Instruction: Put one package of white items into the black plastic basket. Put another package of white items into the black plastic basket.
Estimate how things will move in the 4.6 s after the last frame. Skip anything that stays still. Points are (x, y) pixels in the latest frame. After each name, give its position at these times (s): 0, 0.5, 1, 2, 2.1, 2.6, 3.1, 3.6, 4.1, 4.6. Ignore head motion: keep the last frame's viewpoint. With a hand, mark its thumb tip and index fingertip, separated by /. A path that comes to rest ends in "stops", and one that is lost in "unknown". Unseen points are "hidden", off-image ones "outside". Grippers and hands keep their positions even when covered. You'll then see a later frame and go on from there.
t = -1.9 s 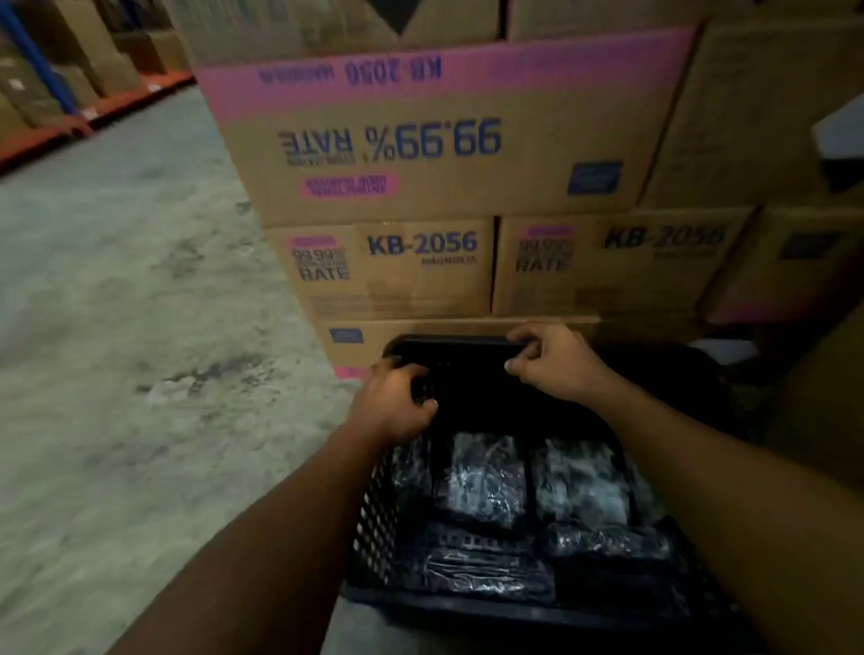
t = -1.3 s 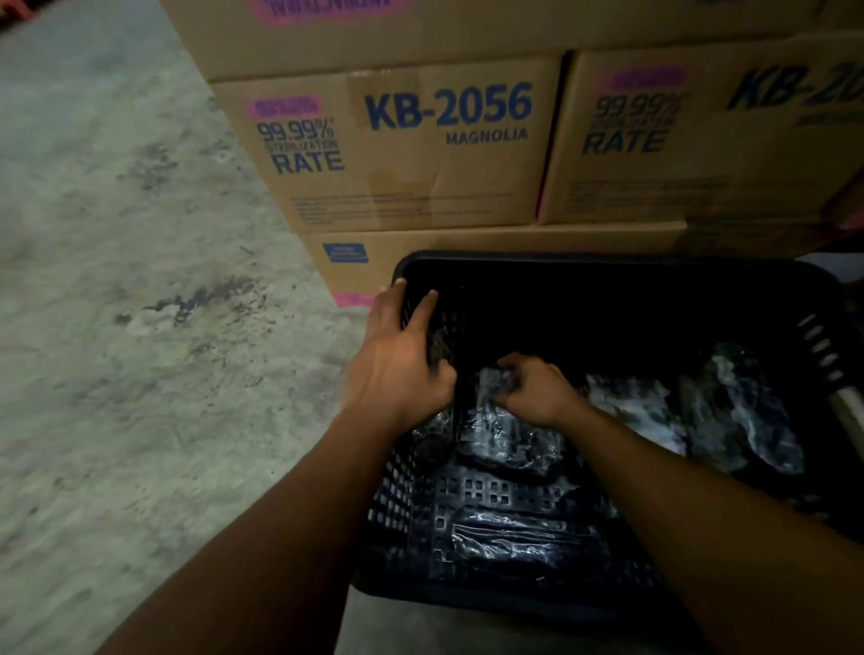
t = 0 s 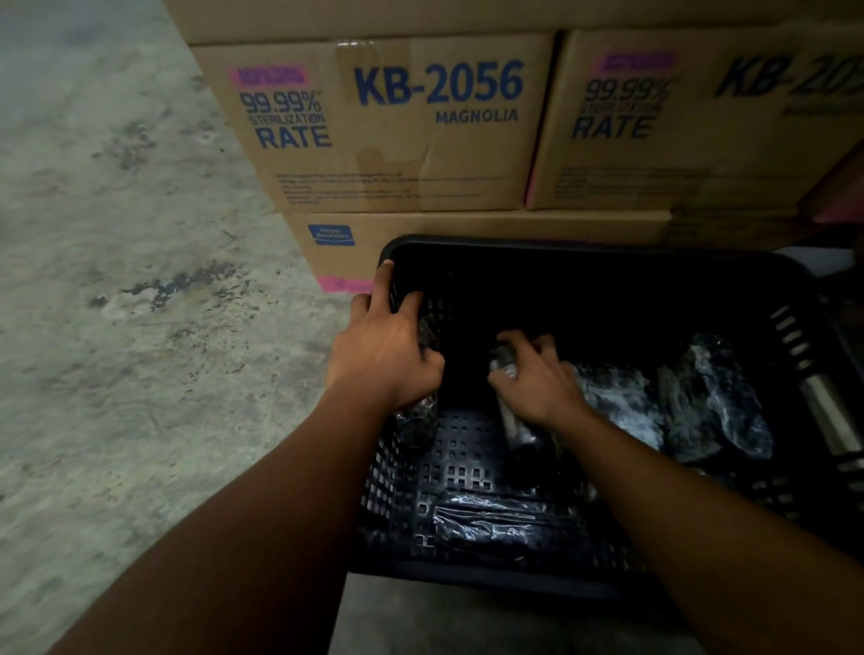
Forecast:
plastic-wrapped black package with white label: (524, 412) (529, 412) (566, 422) (666, 560) (681, 555) (657, 384) (597, 389) (510, 519) stops
plastic-wrapped black package with white label: (419, 405) (419, 405) (419, 405) (419, 405) (419, 405) (419, 405) (419, 405) (468, 381) (496, 410) (517, 378)
left hand: (432, 351)/(417, 290) (437, 367)/(429, 310) (516, 393)/(494, 363) (564, 349)/(525, 298) (587, 328)/(543, 287) (478, 312)/(418, 199) (495, 289)/(442, 165) (431, 296)/(431, 237) (433, 322)/(424, 272) (485, 373)/(456, 346)
right hand: (492, 373)/(500, 336) (534, 390)/(562, 325) (593, 369)/(598, 333) (644, 421)/(634, 373) (655, 418)/(658, 364) (647, 343)/(687, 291) (609, 376)/(642, 350) (439, 391)/(477, 326) (504, 392)/(502, 354) (547, 374)/(559, 310)

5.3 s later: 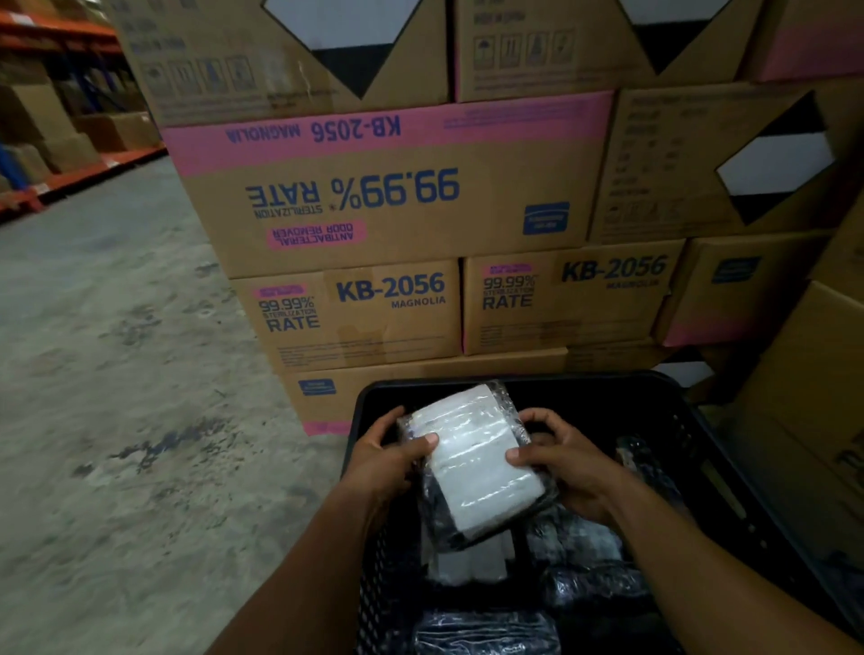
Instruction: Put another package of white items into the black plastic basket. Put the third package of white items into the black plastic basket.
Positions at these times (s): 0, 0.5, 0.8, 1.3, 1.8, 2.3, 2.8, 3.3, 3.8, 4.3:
plastic-wrapped black package with white label: (474, 462) (498, 455) (514, 473) (500, 466) (459, 458) (441, 471) (429, 454) (429, 454) (429, 454) hidden
plastic-wrapped black package with white label: (486, 633) (486, 633) (486, 633) (486, 633) (486, 633) (486, 633) (486, 633) (457, 562) (504, 605) (490, 545)
left hand: (439, 443)/(410, 408) (402, 394)/(383, 359) (418, 408)/(391, 351) (426, 409)/(398, 340) (419, 425)/(390, 366) (406, 439)/(377, 385) (402, 415)/(376, 366) (424, 491)/(425, 474) (438, 591)/(462, 549) (435, 482)/(411, 474)
right hand: (506, 467)/(509, 428) (511, 445)/(525, 408) (524, 463)/(541, 436) (506, 459)/(543, 431) (465, 458)/(505, 439) (449, 487)/(476, 475) (444, 509)/(463, 480) (457, 593)/(443, 559) (515, 556)/(498, 546) (504, 516)/(503, 456)

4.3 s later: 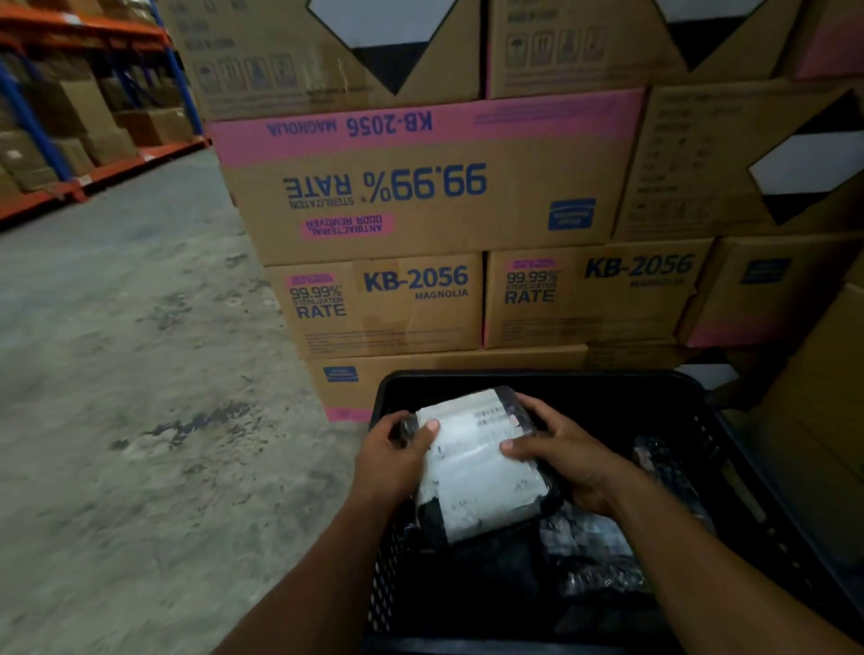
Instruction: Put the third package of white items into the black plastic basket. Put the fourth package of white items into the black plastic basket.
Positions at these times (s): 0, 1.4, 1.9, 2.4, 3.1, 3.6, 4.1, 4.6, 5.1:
plastic-wrapped black package with white label: (478, 463) (412, 374) (451, 380) stops
plastic-wrapped black package with white label: (585, 532) (585, 532) (507, 421) (598, 442) (571, 416) (549, 385) (556, 394) (558, 405) (530, 412)
left hand: (435, 421)/(414, 416) (386, 389)/(387, 334) (416, 414)/(400, 374) (475, 411)/(448, 364) (470, 420)/(449, 386) (530, 393)/(492, 379) (476, 390)/(450, 362) (478, 385)/(451, 341) (462, 392)/(439, 358)
right hand: (499, 450)/(501, 399) (452, 394)/(470, 377) (479, 442)/(480, 422) (532, 481)/(524, 445) (545, 452)/(551, 442) (591, 405)/(600, 394) (572, 397)/(592, 366) (575, 418)/(601, 374) (540, 421)/(540, 395)

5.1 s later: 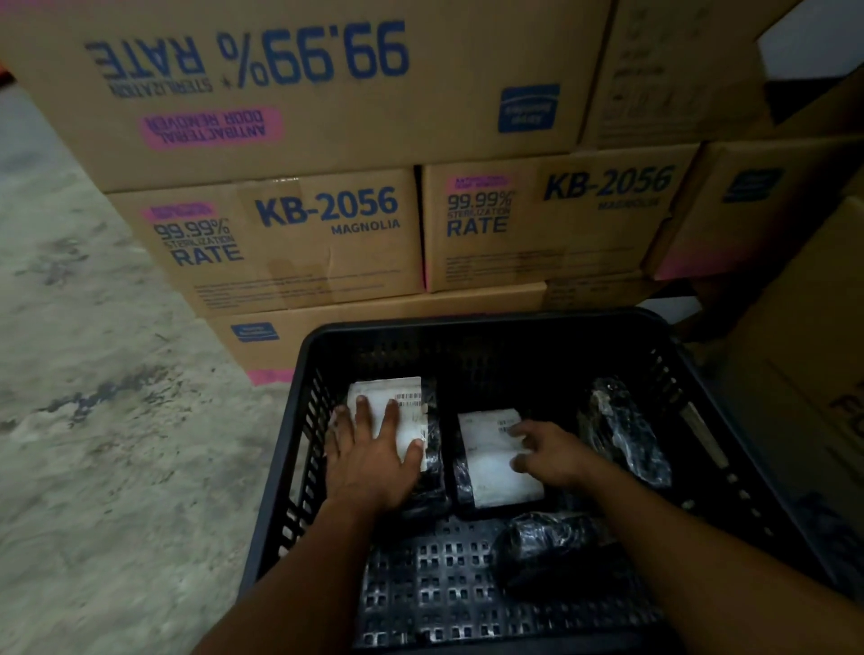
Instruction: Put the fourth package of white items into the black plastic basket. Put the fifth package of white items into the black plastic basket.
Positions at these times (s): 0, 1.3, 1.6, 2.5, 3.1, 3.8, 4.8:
plastic-wrapped black package with white label: (497, 459) (553, 594) (553, 594) hidden hidden hidden hidden
plastic-wrapped black package with white label: (553, 544) (532, 520) (566, 504) (470, 484) stops
plastic-wrapped black package with white label: (625, 432) (625, 432) (621, 437) (611, 449) (529, 475) (614, 469) (513, 470)
left hand: (418, 437)/(391, 395) (453, 432)/(447, 432) (441, 493)/(398, 436) (418, 467)/(382, 422) (423, 491)/(409, 437) (477, 502)/(460, 439) (487, 432)/(472, 425)
right hand: (509, 463)/(509, 428) (553, 475)/(544, 420) (576, 462)/(589, 413) (532, 443)/(546, 413) (524, 511)/(552, 465) (611, 504)/(629, 447) (585, 423)/(590, 424)

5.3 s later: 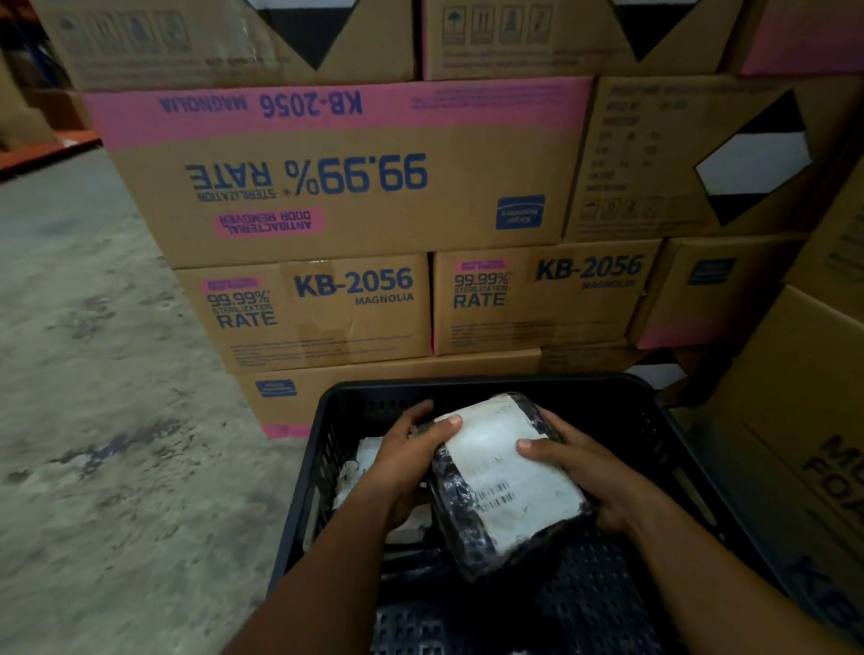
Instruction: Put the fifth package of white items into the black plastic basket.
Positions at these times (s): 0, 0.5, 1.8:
plastic-wrapped black package with white label: (508, 482) (479, 487) (505, 456)
left hand: (461, 416)/(444, 410) (443, 452)/(427, 445) (438, 467)/(406, 410)
right hand: (513, 448)/(513, 404) (505, 460)/(494, 422) (535, 412)/(537, 396)

